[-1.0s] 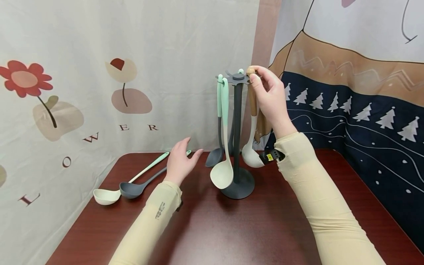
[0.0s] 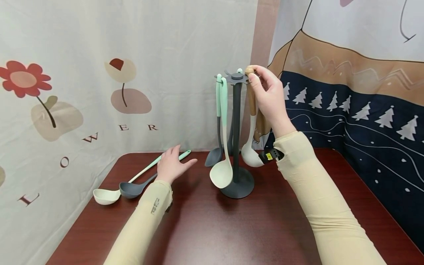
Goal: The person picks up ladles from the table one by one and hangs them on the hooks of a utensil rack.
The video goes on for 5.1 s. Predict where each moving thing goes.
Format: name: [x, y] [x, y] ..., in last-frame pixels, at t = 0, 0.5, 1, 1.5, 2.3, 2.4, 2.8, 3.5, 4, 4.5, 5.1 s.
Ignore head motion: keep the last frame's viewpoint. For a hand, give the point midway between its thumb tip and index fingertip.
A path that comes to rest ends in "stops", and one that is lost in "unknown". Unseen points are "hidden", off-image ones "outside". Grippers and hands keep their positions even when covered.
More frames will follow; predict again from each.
dark gray ladle with mint handle: [154, 177] [154, 177] [154, 177] [154, 177] [154, 177] [154, 177] [154, 177] [158, 173] [159, 173] [161, 174] [165, 174]
left hand: [182, 153] [176, 157] [171, 160] [165, 166] [159, 170] [158, 171] [156, 173] [153, 175] [152, 175] [153, 177] [157, 177]

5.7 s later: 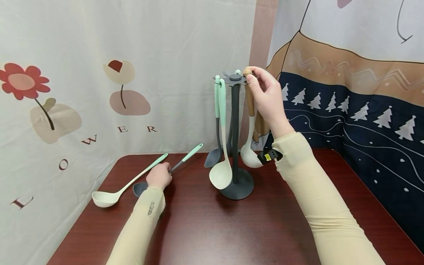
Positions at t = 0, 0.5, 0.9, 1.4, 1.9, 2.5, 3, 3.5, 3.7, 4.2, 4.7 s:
dark gray ladle with mint handle: [169, 173] [173, 169] [175, 166] [176, 164] [181, 160] [184, 156] [187, 151] [191, 146] [192, 145] [197, 142] [201, 140]
left hand: [163, 175] [167, 171] [169, 168] [170, 166] [175, 164] [179, 160] [182, 157] [187, 154] [188, 153] [193, 152] [198, 151]

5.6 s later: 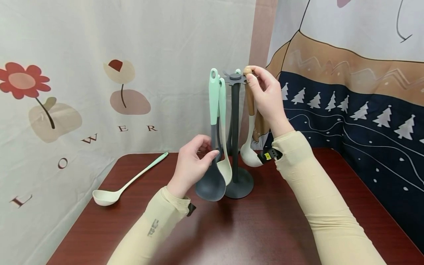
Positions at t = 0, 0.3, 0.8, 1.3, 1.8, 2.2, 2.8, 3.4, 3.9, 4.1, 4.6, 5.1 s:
dark gray ladle with mint handle: [214, 137] [218, 139] [225, 143] [228, 145] [230, 145] stops
left hand: [210, 150] [214, 152] [221, 156] [223, 157] [226, 157] [225, 154] [212, 150] [196, 151] [184, 153] [180, 154] [167, 156] [157, 158]

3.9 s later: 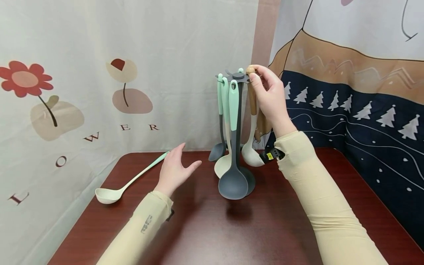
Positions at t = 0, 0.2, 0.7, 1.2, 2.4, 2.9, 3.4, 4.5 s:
left hand: [186, 153] [182, 153] [169, 155] [159, 157] [138, 169] [134, 177] [131, 182] [126, 183]

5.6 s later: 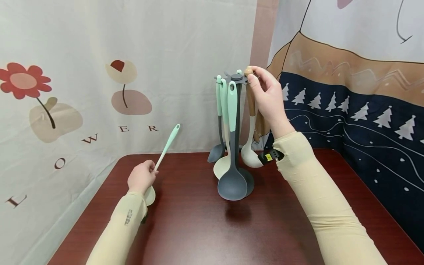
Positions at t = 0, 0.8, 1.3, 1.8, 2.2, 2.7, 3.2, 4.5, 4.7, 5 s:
cream ladle with mint handle: [157, 166] [175, 156] [182, 152] [190, 150] [197, 148] [210, 146] [219, 146] [244, 141] [249, 140] [254, 139]
left hand: [149, 172] [168, 164] [176, 162] [184, 162] [191, 161] [203, 163] [211, 165] [210, 161] [206, 161] [201, 159]
right hand: [244, 71] [252, 73] [261, 76] [263, 85] [254, 98] [240, 110] [226, 118] [241, 110] [244, 109] [246, 107]

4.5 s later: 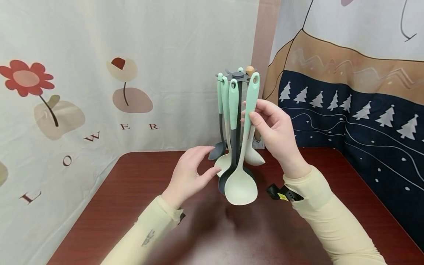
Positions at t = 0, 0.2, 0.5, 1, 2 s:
cream ladle with mint handle: [245, 140] [250, 139] [255, 137] [257, 136] [249, 134]
left hand: [211, 159] [207, 159] [202, 157] [197, 157] [193, 159]

